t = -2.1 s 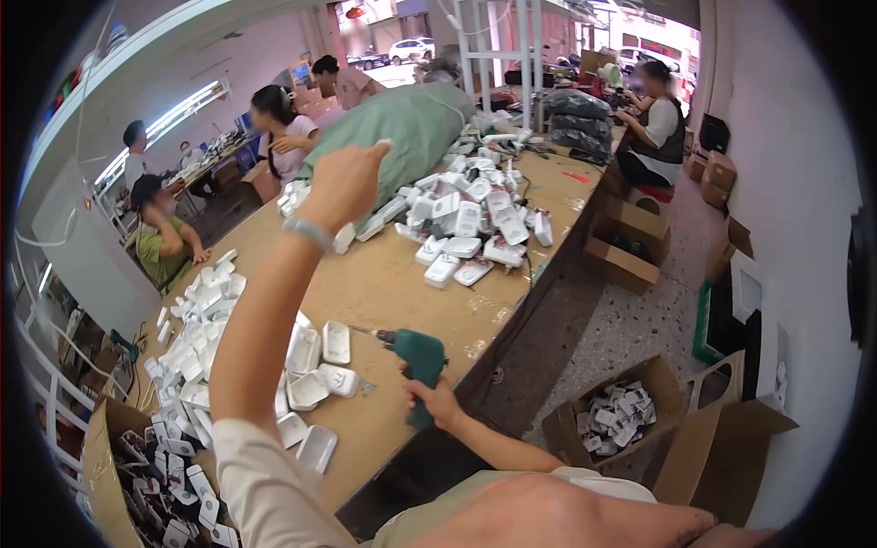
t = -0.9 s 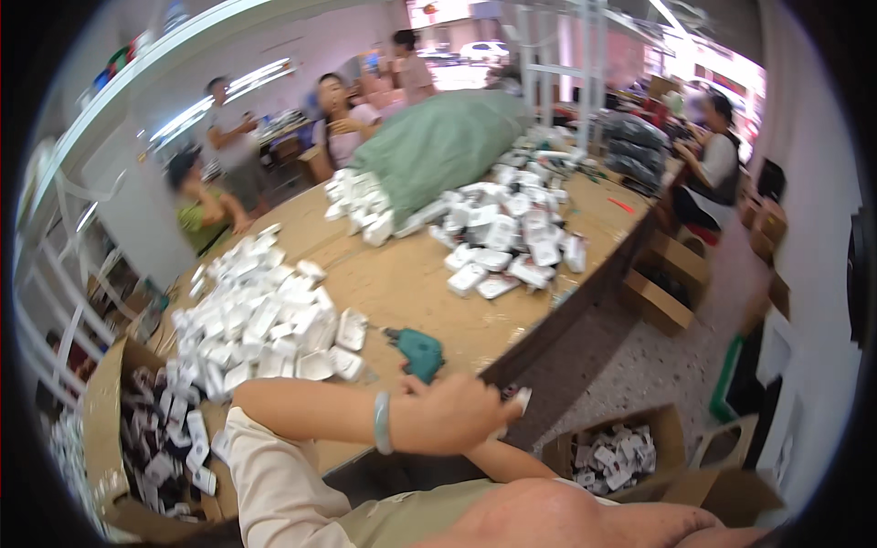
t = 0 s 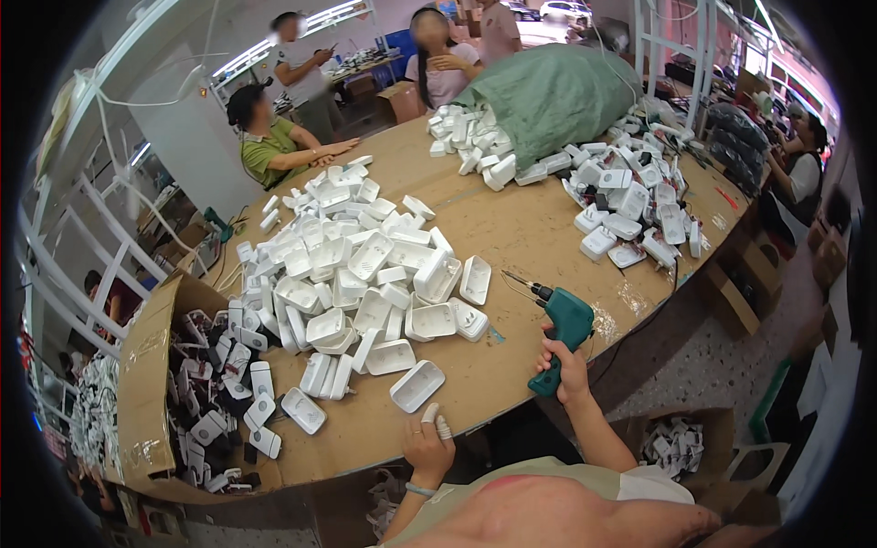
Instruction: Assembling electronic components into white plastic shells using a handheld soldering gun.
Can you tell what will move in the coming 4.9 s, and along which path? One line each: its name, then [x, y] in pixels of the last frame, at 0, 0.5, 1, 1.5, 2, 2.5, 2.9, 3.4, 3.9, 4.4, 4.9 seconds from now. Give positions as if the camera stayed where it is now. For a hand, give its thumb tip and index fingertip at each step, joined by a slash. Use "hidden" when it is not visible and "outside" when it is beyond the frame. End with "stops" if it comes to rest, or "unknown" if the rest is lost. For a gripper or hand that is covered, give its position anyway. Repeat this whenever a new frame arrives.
left hand: [442, 416]/[434, 406] [437, 420]/[432, 409] [437, 418]/[433, 407] [437, 419]/[432, 406] [436, 417]/[430, 406] [451, 411]/[446, 395] [552, 400]/[556, 377] [457, 415]/[452, 411] [466, 414]/[462, 410] stops

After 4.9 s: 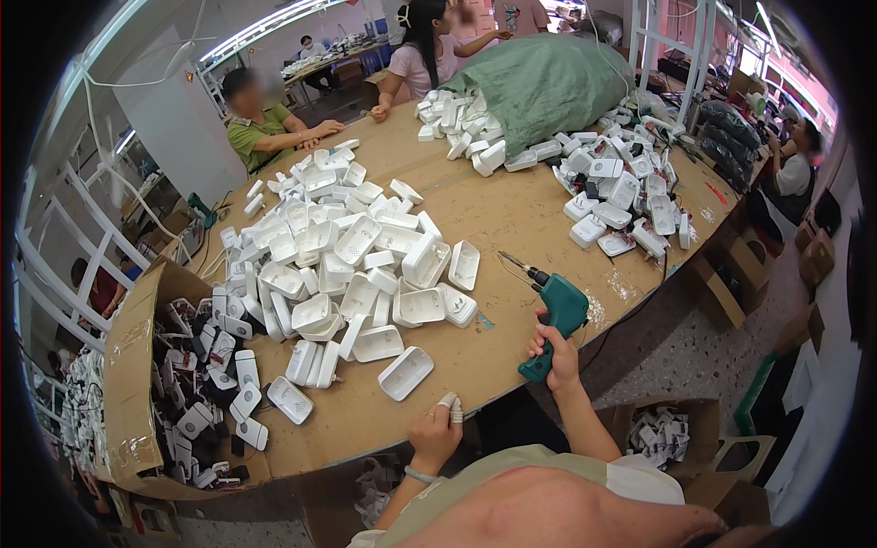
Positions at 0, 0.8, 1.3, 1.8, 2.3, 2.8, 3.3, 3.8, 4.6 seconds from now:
green soldering gun: [565, 306] [564, 303] [566, 297] [572, 319] [563, 319] [562, 328] [556, 333] [545, 344] [520, 357]
white cover with circuit board and wired black battery: hidden hidden hidden hidden [209, 380] [319, 415] [343, 416] [353, 427] [362, 436]
left hand: [456, 403]/[453, 397] [439, 412]/[432, 408] [212, 394]/[202, 394] [220, 352]/[223, 347] [201, 371]/[203, 369] [313, 407]/[308, 405] [372, 432]/[364, 416] [381, 414]/[376, 409] [391, 403]/[384, 403]
right hand: [541, 325]/[537, 311] [543, 324]/[539, 309] [546, 318]/[541, 303] [550, 347]/[547, 329] [540, 348]/[536, 330] [537, 362]/[532, 341] [535, 369]/[529, 347] [521, 379]/[518, 357] [500, 390]/[497, 373]

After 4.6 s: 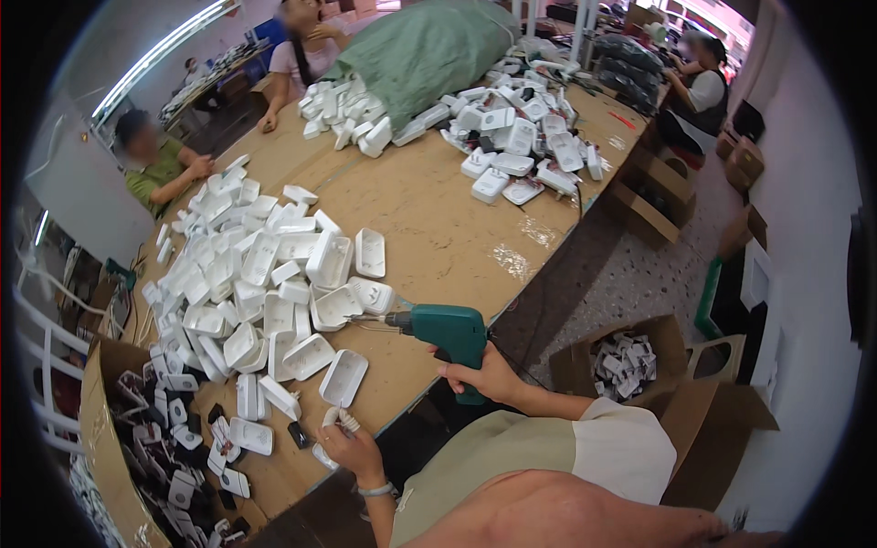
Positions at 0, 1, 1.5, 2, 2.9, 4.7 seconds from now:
green soldering gun: [451, 332] [460, 315] [464, 312] [503, 297] [493, 314] [488, 293]
left hand: [343, 411]/[337, 412] [359, 411]/[350, 411] [374, 416]/[345, 411] [346, 344]/[334, 345] [390, 343]/[370, 346] [412, 439]/[407, 427]
right hand: [441, 370]/[433, 353] [445, 353]/[440, 335] [448, 350]/[440, 331] [479, 331]/[475, 312] [471, 347]/[468, 333] [470, 325]/[467, 310]

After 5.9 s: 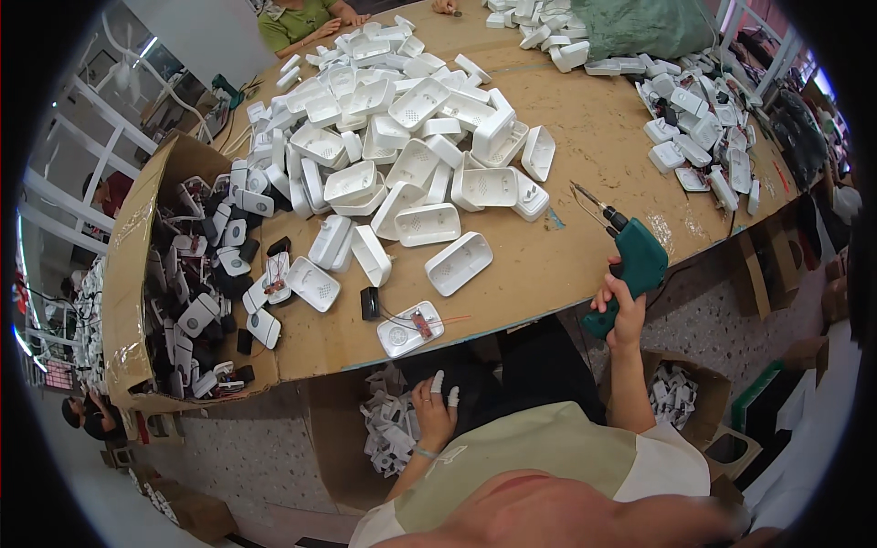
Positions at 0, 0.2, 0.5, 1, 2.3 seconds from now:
left hand: [455, 389]/[441, 373] [450, 397]/[448, 379] [466, 410]/[457, 391] [523, 345]/[525, 324] [526, 336]/[513, 325]

